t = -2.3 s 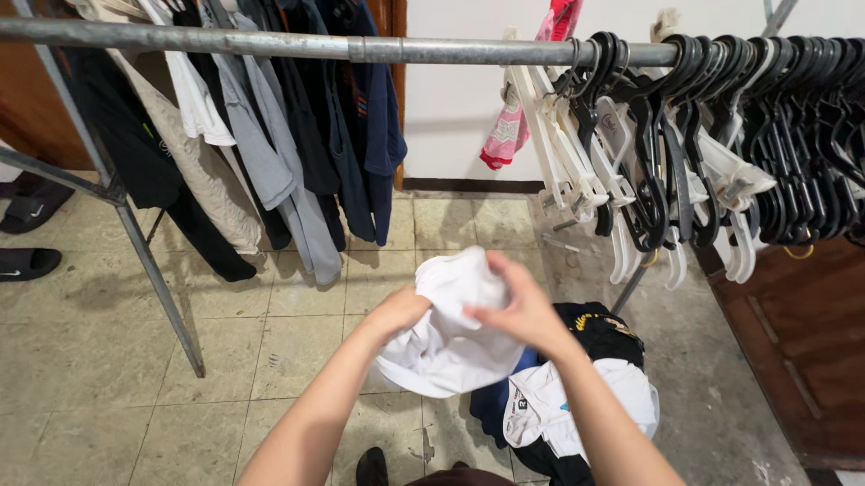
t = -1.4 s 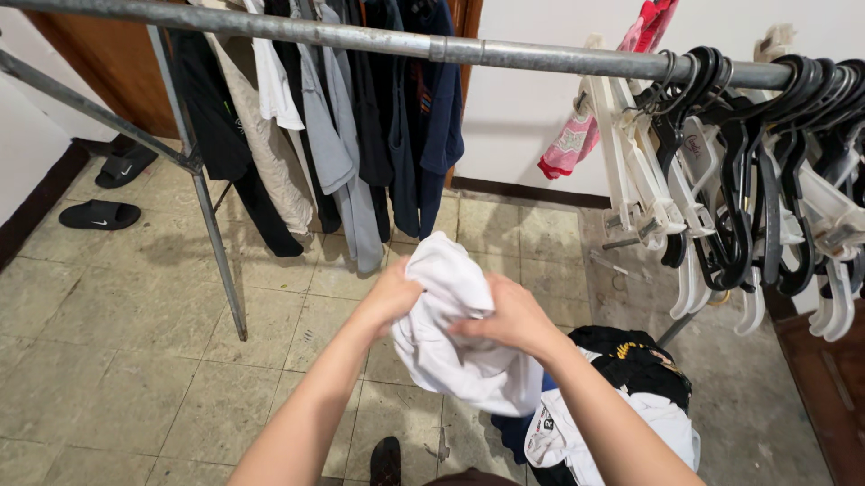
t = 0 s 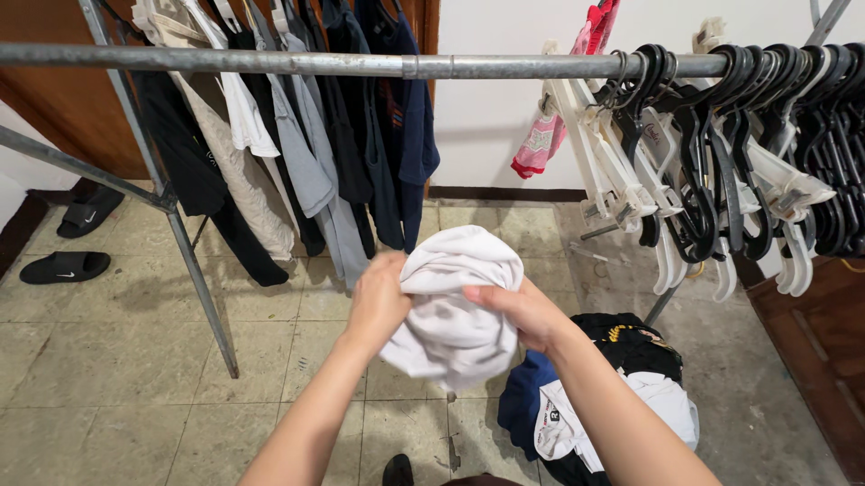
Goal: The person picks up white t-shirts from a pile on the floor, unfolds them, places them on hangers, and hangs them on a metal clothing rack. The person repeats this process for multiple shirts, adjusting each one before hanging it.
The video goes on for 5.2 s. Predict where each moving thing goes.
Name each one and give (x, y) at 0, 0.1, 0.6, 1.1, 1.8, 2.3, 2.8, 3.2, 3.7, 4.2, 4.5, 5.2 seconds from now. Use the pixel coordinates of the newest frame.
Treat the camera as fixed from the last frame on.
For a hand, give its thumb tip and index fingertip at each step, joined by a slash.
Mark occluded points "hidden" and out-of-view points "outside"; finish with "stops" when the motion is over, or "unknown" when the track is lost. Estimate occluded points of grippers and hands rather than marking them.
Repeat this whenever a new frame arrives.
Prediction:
white t-shirt: (457, 308) (455, 322) (438, 324) (415, 317) (404, 343) (421, 301) (383, 340) (436, 343) (463, 335) (450, 329) (443, 315) (367, 344)
left hand: (412, 288)/(416, 261) (422, 305)/(427, 297) (426, 307)/(444, 285) (403, 311)/(405, 303) (434, 348)/(418, 305) (350, 278)/(381, 270) (302, 278)/(364, 290) (342, 309)/(348, 301) (362, 339)/(384, 320) (370, 360)/(364, 343) (360, 315)/(390, 313) (357, 347)/(372, 302)
right hand: (471, 293)/(458, 269) (471, 276)/(463, 258) (477, 269)/(484, 256) (481, 264)/(479, 281) (421, 276)/(431, 235) (484, 263)/(526, 211) (456, 291)/(448, 297) (529, 273)/(509, 272) (550, 250)/(531, 255) (508, 245)/(491, 249) (527, 243)/(528, 237) (427, 305)/(419, 303)

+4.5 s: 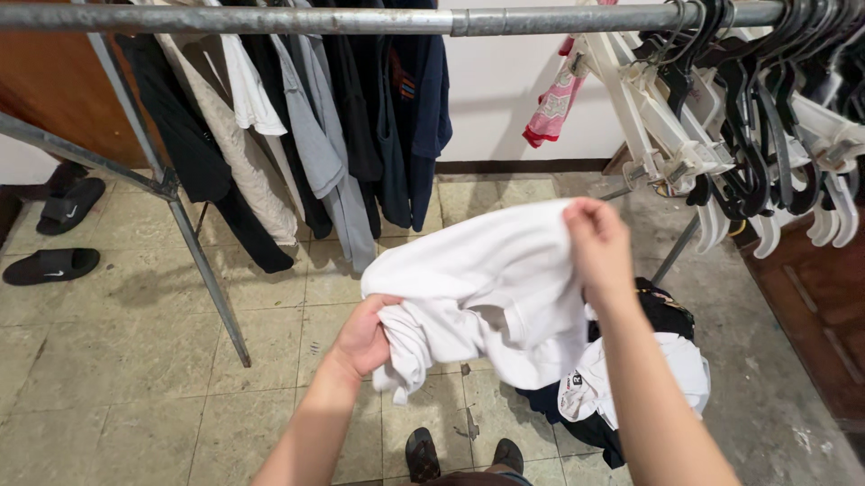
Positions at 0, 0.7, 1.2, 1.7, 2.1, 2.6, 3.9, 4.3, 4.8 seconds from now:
white t-shirt: (484, 290) (410, 324) (438, 317) (437, 321) (470, 311) (497, 325) (533, 310) (541, 303) (488, 293)
left hand: (398, 296)/(426, 292) (407, 327)/(411, 282) (411, 283)/(425, 272) (426, 267)/(440, 261) (464, 275)/(479, 267) (456, 296)/(460, 291) (543, 331)/(515, 305) (514, 273)/(513, 270) (493, 253)/(466, 236)
right hand: (568, 211)/(567, 205) (464, 281)/(455, 280) (474, 264)/(484, 237) (465, 341)/(464, 321) (503, 293)/(498, 284) (566, 240)/(555, 249) (583, 256)/(572, 267) (565, 313)/(555, 262) (514, 305)/(510, 306)

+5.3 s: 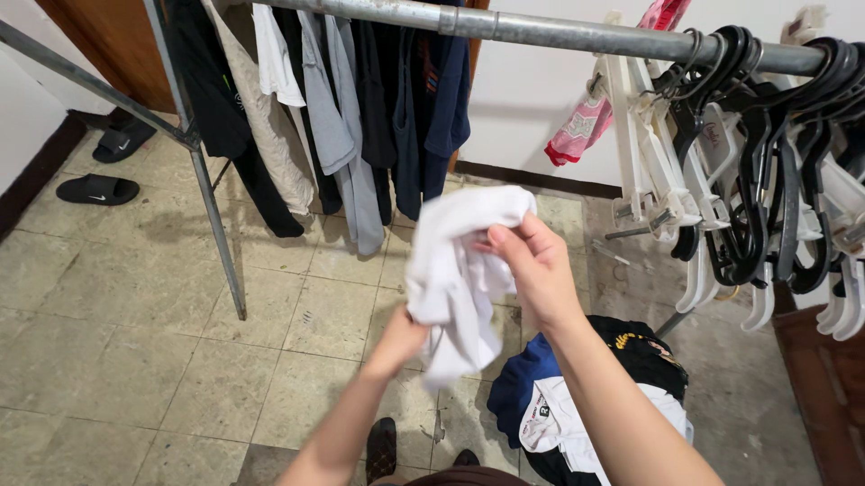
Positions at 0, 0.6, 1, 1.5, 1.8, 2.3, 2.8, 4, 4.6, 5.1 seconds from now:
white t-shirt: (459, 281) (427, 292) (479, 329) (454, 325) (418, 326) (394, 271) (396, 262) (400, 333) (375, 327) (380, 332)
left hand: (441, 314)/(439, 295) (399, 248)/(394, 246) (460, 322)/(453, 307) (457, 278)/(466, 278) (444, 256)/(451, 240) (320, 223)/(343, 220) (257, 209)/(285, 181) (295, 306)/(297, 298) (263, 265)/(285, 269) (264, 288)/(294, 288)
right hand: (495, 237)/(486, 217) (490, 286)/(478, 286) (479, 279)/(474, 282) (482, 285)/(475, 269) (472, 284)/(480, 277) (454, 236)/(442, 237) (532, 273)/(532, 259) (508, 333)/(505, 317) (518, 313)/(515, 303) (517, 352)/(499, 344)

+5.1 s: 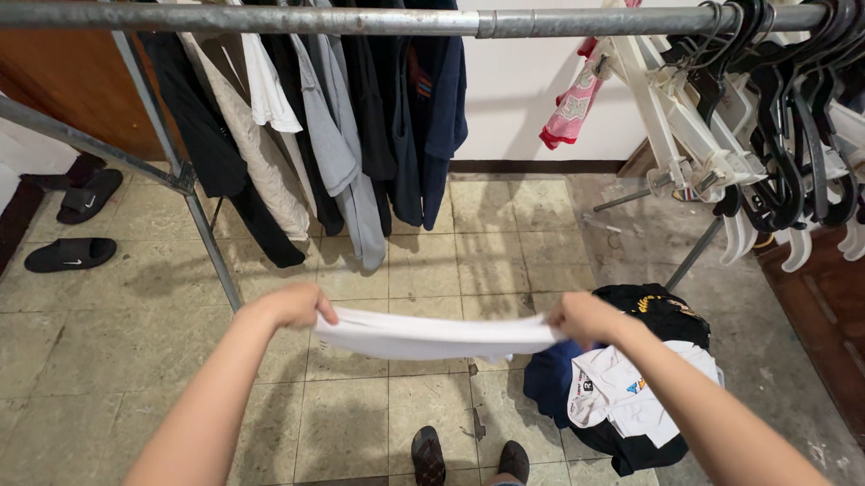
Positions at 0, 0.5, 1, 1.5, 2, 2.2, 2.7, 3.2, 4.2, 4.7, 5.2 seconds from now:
white t-shirt: (435, 336) (447, 163) (450, 339) (440, 308) (492, 187) (483, 164) (484, 338) (572, 292) (572, 302) (555, 243) (542, 236)
black plastic hanger: (705, 81) (705, 81) (705, 81) (705, 81) (705, 81) (705, 81) (705, 81) (705, 81) (736, 63) (789, 165) (605, 286)
left hand: (311, 316)/(339, 310) (332, 243)/(331, 257) (317, 286)/(337, 254) (318, 326)/(330, 324) (290, 135)/(294, 97) (346, 240)/(349, 221) (433, 264)/(428, 239) (574, 245)/(560, 240) (570, 190)/(568, 215) (555, 161)/(553, 189) (538, 121)/(543, 144)
right hand: (569, 328)/(548, 324) (581, 251)/(575, 238) (563, 255)/(561, 247) (553, 320)/(551, 321) (678, 157)/(677, 118) (610, 246)/(601, 235) (574, 250)/(549, 244) (707, 145)/(696, 138) (735, 45)/(745, 63) (770, 186)/(809, 172) (585, 317)/(593, 316)

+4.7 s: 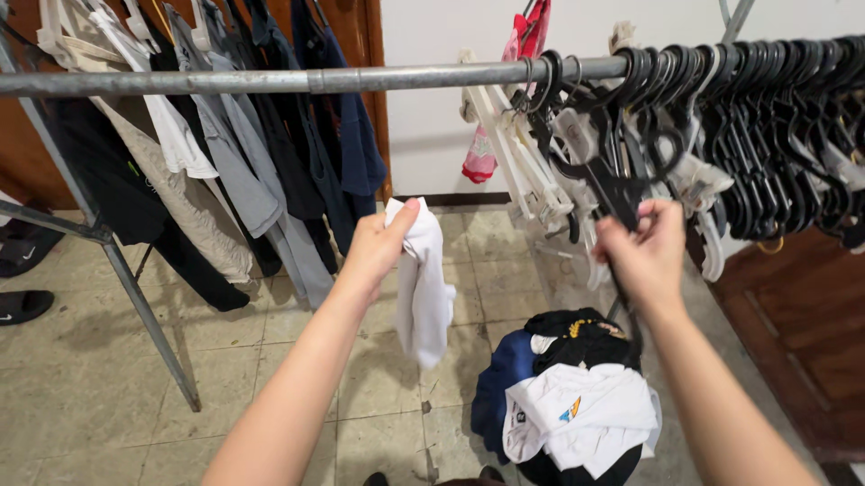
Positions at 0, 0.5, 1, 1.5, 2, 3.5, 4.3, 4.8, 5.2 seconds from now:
white t-shirt: (423, 281) (389, 277) (324, 314) (388, 377) (339, 377) (306, 350) (342, 358) (369, 350) (383, 353)
black plastic hanger: (615, 200) (491, 320) (412, 319) (409, 276) (400, 303) (426, 227) (396, 300) (382, 299) (406, 263)
left hand: (412, 205)/(421, 230) (364, 172)/(385, 191) (270, 232)/(262, 198) (357, 360)/(360, 349) (373, 326)/(375, 299) (316, 295)/(362, 270) (251, 297)/(278, 292) (286, 289)/(320, 281) (286, 297)/(289, 258)
right hand: (604, 220)/(637, 206) (476, 352)/(484, 350) (396, 340)/(404, 341) (386, 291)/(393, 290) (392, 332)/(401, 321) (413, 254)/(414, 238) (401, 322)/(405, 309) (390, 321)/(439, 310) (405, 281)/(440, 292)

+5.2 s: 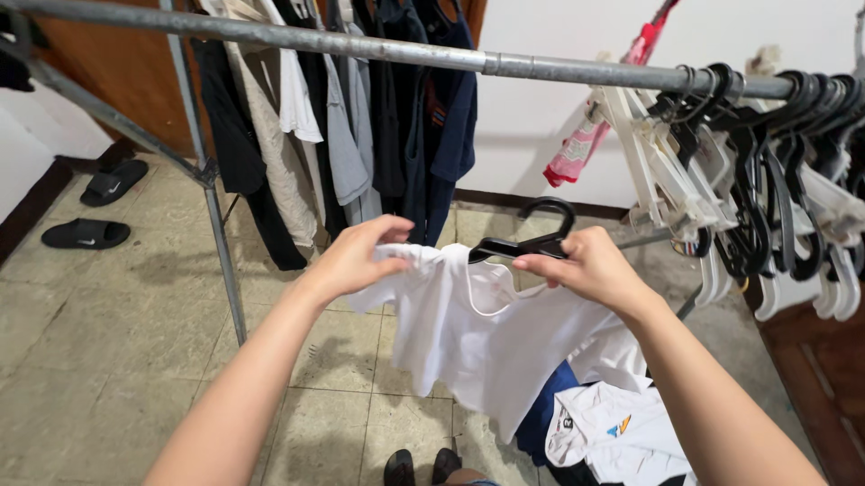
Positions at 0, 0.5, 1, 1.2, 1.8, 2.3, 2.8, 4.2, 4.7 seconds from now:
white t-shirt: (493, 331) (497, 313) (424, 277) (389, 272) (298, 262) (271, 251) (306, 260) (336, 269) (221, 210)
black plastic hanger: (530, 248) (515, 227) (414, 193) (387, 194) (267, 178) (251, 184) (265, 189) (321, 175) (152, 68)
left hand: (406, 264)/(411, 227) (418, 253)/(418, 246) (325, 231)/(325, 226) (297, 224)/(304, 219) (170, 208)/(180, 204) (156, 213)/(169, 211) (175, 221)/(184, 216) (228, 206)/(237, 203) (162, 186)/(156, 161)
right hand: (524, 266)/(553, 281) (533, 234)/(526, 225) (520, 221)/(510, 207) (481, 239)/(470, 207) (452, 260)/(448, 265) (418, 233)/(411, 232) (471, 240)/(474, 225) (402, 213)/(392, 200) (237, 146)/(229, 122)

